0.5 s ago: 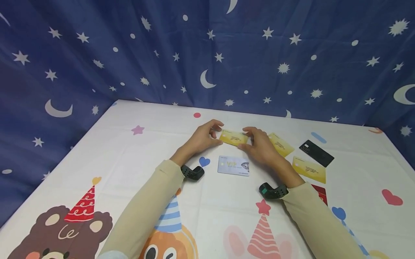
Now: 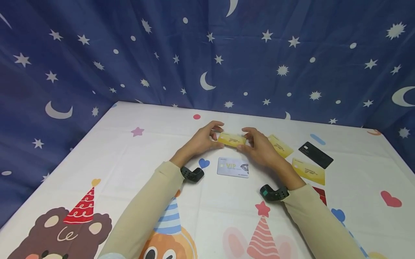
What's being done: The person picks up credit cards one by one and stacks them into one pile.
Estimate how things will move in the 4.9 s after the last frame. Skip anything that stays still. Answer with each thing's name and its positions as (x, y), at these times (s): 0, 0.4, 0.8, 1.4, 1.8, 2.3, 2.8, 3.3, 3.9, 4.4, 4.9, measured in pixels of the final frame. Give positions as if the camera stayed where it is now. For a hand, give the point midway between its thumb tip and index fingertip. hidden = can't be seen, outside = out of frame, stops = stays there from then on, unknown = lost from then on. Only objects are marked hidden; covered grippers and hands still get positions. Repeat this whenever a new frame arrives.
yellow credit card: (231, 140) (232, 140) (232, 140) (233, 137) (234, 137) (234, 136) (234, 135) (233, 144) (233, 157) (233, 163) (233, 165)
left hand: (223, 134) (224, 135) (225, 135) (225, 134) (226, 134) (224, 134) (221, 134) (221, 142) (223, 156) (224, 161) (224, 163)
right hand: (240, 137) (239, 137) (240, 137) (242, 138) (243, 137) (245, 136) (243, 136) (242, 143) (243, 158) (242, 164) (240, 167)

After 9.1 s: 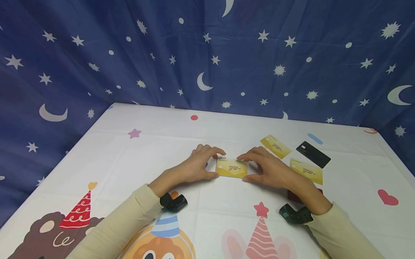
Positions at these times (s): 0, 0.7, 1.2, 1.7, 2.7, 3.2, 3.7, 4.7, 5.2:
left hand: (220, 165) (221, 165) (221, 166) (224, 163) (249, 144) (258, 141) stops
right hand: (240, 171) (240, 170) (240, 171) (244, 164) (273, 147) (277, 146) (280, 149) stops

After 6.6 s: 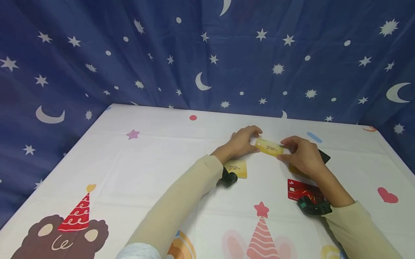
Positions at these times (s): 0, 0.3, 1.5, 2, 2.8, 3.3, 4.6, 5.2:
yellow credit card: (269, 147) (269, 147) (270, 147) (270, 144) (264, 140) (258, 142) (242, 151) (234, 161)
left hand: (260, 141) (260, 140) (261, 140) (260, 139) (253, 138) (246, 138) (230, 149) (222, 159)
right hand: (280, 151) (279, 151) (278, 150) (277, 149) (273, 145) (268, 145) (253, 153) (245, 163)

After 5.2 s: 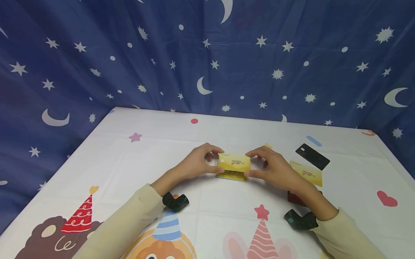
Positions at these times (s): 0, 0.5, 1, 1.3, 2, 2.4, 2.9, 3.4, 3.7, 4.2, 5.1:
yellow credit card: (234, 163) (233, 167) (232, 170) (232, 171) (231, 172) stops
red VIP card: (298, 198) (298, 198) (298, 198) (298, 198) (298, 198) (298, 198) (298, 198) (298, 198) (298, 198) (298, 198) (308, 203)
left hand: (222, 162) (221, 168) (220, 169) (220, 169) (219, 170) (219, 170) (222, 167) (251, 172) (270, 182) (287, 194) (292, 194)
right hand: (245, 166) (242, 171) (241, 173) (241, 173) (241, 174) (240, 174) (248, 170) (279, 172) (297, 179) (314, 193) (317, 202)

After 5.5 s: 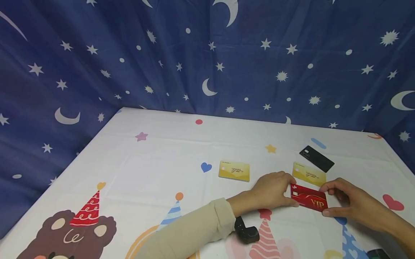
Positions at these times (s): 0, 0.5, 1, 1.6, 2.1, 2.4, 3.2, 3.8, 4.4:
red VIP card: (309, 198) (309, 195) (308, 192) (309, 188) (305, 182) (296, 178) (270, 166) (253, 163) (241, 163)
left hand: (295, 194) (296, 194) (297, 191) (297, 190) (292, 184) (283, 179) (256, 170) (241, 166) (229, 166)
right hand: (320, 202) (320, 203) (320, 201) (320, 197) (319, 191) (310, 185) (283, 175) (265, 172) (252, 170)

